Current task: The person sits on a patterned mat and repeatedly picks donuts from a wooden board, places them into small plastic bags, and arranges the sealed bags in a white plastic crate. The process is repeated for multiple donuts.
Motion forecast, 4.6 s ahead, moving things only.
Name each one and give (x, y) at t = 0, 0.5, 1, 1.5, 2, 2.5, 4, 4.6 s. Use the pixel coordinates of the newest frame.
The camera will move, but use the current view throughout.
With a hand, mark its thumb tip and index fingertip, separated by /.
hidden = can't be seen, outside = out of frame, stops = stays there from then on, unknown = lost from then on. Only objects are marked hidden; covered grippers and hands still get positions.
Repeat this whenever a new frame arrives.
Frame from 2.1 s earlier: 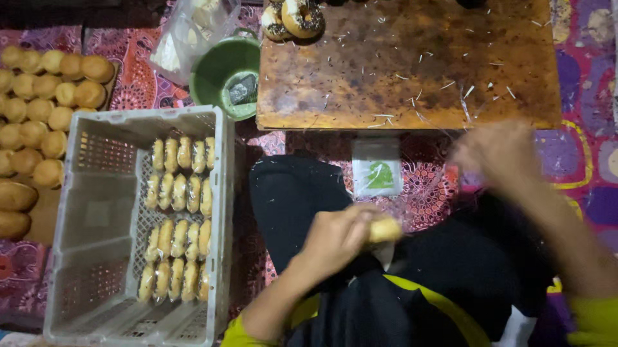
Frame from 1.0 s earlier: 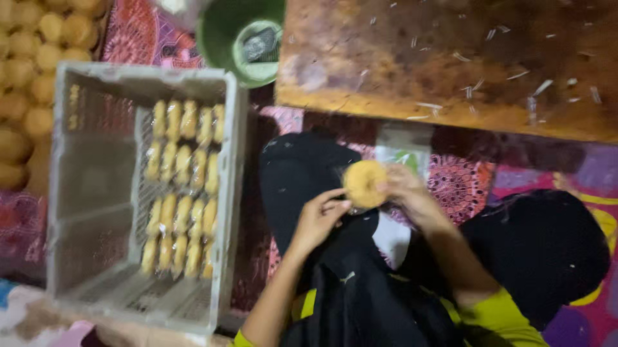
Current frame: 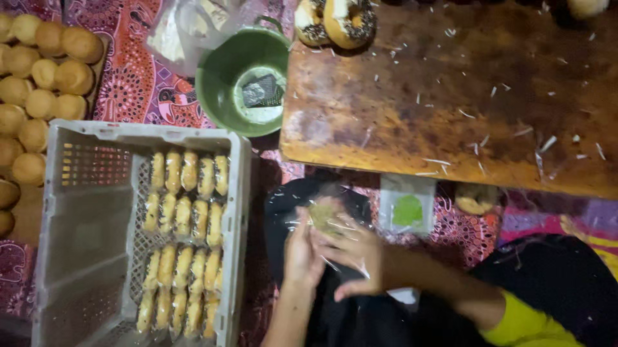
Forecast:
sprinkled donut: (349, 20) (370, 62) (383, 102) (412, 248) (447, 260) outside (309, 255) (494, 187)
small clear plastic bag: (326, 224) (264, 213) (304, 175) (357, 196) (420, 212) (457, 327) (307, 246) (489, 185)
left hand: (295, 212)/(290, 197) (216, 196)/(241, 179) (267, 170)/(284, 149) (368, 210)/(352, 180) (413, 221)/(401, 201) (464, 337)/(469, 325) (288, 279)/(291, 277) (406, 210)/(403, 181)
right hand: (346, 268)/(332, 233) (363, 94)/(407, 16) (368, 134)/(452, 52) (403, 262)/(511, 196) (467, 286)/(499, 268) (500, 313)/(500, 288) (331, 257)/(335, 262) (515, 189)/(520, 184)

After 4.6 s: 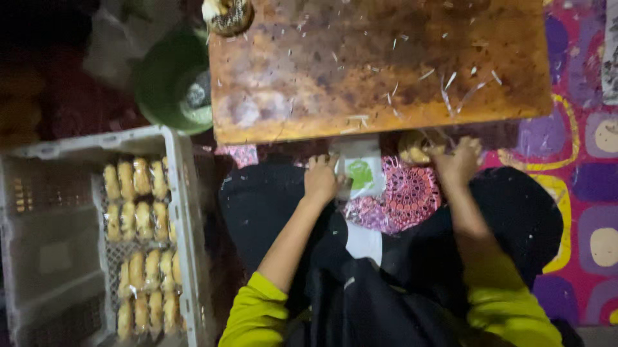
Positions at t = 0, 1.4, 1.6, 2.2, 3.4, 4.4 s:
sprinkled donut: (228, 13) (228, 13) (228, 13) (341, 184) (388, 333) (375, 185)
small clear plastic bag: hidden (234, 209) (248, 196) (332, 188) (388, 330) (375, 185)
left hand: (344, 180)/(336, 154) (205, 193)/(219, 184) (218, 185)/(234, 171) (298, 174)/(317, 160) (388, 311)/(390, 303) (354, 202)/(350, 193)
right hand: (432, 143)/(435, 137) (298, 90)/(308, 22) (298, 107)/(326, 37) (348, 220)/(392, 144) (425, 265)/(408, 222) (387, 188)/(386, 174)

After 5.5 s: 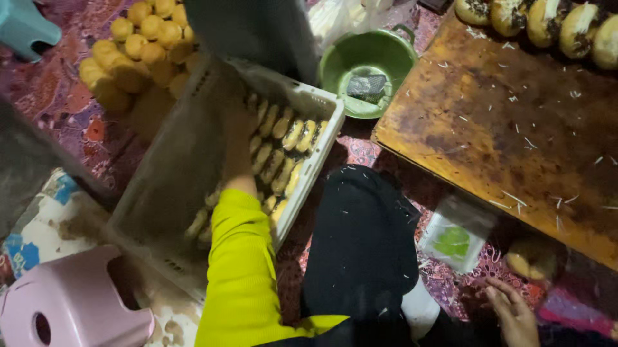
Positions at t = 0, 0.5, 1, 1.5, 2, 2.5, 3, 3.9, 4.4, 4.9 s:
sprinkled donut: outside outside outside outside outside outside (527, 287) (506, 322) outside hidden
small clear plastic bag: hidden (474, 240) (473, 263) (376, 187) (365, 184) (445, 217) (510, 264) (531, 326) outside hidden
left hand: (253, 132)/(244, 112) (437, 236)/(443, 228) (440, 264)/(450, 217) (371, 174)/(376, 171) (352, 162)/(359, 163) (416, 187)/(437, 188) (491, 242)/(496, 226) (479, 304)/(465, 234) (467, 325)/(486, 339) outside
right hand: (491, 292)/(487, 279) (488, 267)/(494, 252) (453, 243)/(455, 244) outside outside outside (509, 305)/outside (542, 301)/(535, 290) outside/(496, 332) outside/(470, 346)

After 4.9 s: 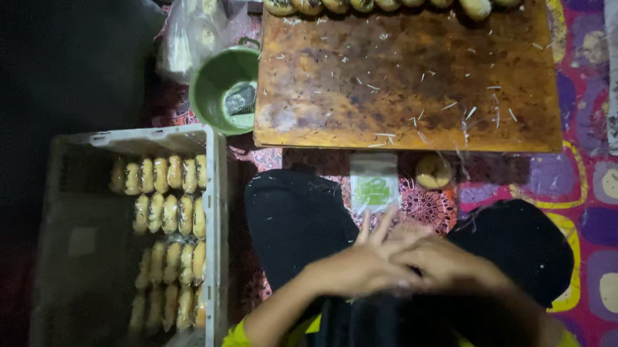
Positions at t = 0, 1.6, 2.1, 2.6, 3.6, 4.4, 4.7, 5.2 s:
sprinkled donut: outside outside outside outside (496, 102) (366, 178) (390, 226) (387, 302)
small clear plastic bag: hidden (377, 189) (391, 200) (288, 183) (369, 158) (363, 182) (386, 222) (385, 306)
left hand: (394, 284)/(406, 278) (358, 197)/(357, 169) (377, 216)/(379, 200) (272, 164)/(285, 160) (343, 135)/(361, 131) (366, 171)/(374, 166) (373, 204)/(382, 201) (372, 268)/(388, 265)
right hand: (408, 278)/(403, 258) (361, 169)/(361, 157) (400, 203)/(402, 202) (468, 45)/(484, 28) (468, 136)/(567, 78) (392, 205)/(440, 162) (411, 205)/(403, 194) (435, 229)/(430, 200)

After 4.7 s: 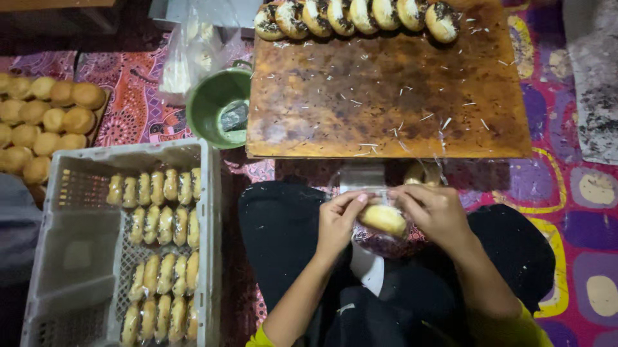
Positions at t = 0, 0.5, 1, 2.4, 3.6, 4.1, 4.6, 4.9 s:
sprinkled donut: (382, 219) (382, 288) (327, 248) hidden (105, 225) stops
small clear plastic bag: (379, 212) (383, 287) (329, 249) hidden (105, 225) stops
small clear plastic bag: hidden hidden hidden hidden (362, 202) (361, 213) (311, 199) (306, 202)
left hand: (365, 199)/(374, 197) (367, 259)/(382, 255) (297, 236)/(302, 232) (150, 227)/(117, 213) (341, 197)/(341, 194) (344, 203)/(339, 190) (292, 178)/(308, 169) (284, 185)/(299, 176)
right hand: (401, 199)/(393, 188) (425, 223)/(419, 196) (344, 221)/(335, 222) (343, 241)/(339, 225) (366, 234)/(363, 223) (347, 199)/(352, 198) (423, 101)/(434, 93) (425, 25)/(483, 27)

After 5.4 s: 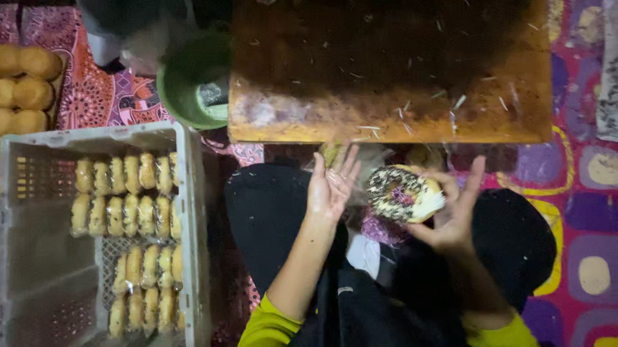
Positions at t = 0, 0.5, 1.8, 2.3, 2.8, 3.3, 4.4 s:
sprinkled donut: (404, 194) (373, 193) (407, 332) (388, 314) (296, 218) (421, 172) (90, 256)
small clear plastic bag: (340, 169) (363, 174) (402, 305) (384, 296) (296, 213) (419, 172) (92, 255)
left hand: (317, 153)/(341, 139) (362, 184)/(372, 168) (397, 278)/(400, 277) (391, 293)/(409, 285) (279, 242)/(278, 239) (368, 224)/(363, 203) (104, 271)/(56, 254)
right hand: (404, 216)/(480, 155) (380, 220)/(448, 163) (406, 277)/(408, 264) (393, 302)/(383, 276) (324, 227)/(322, 221) (419, 172)/(423, 168) (373, 235)/(368, 219)

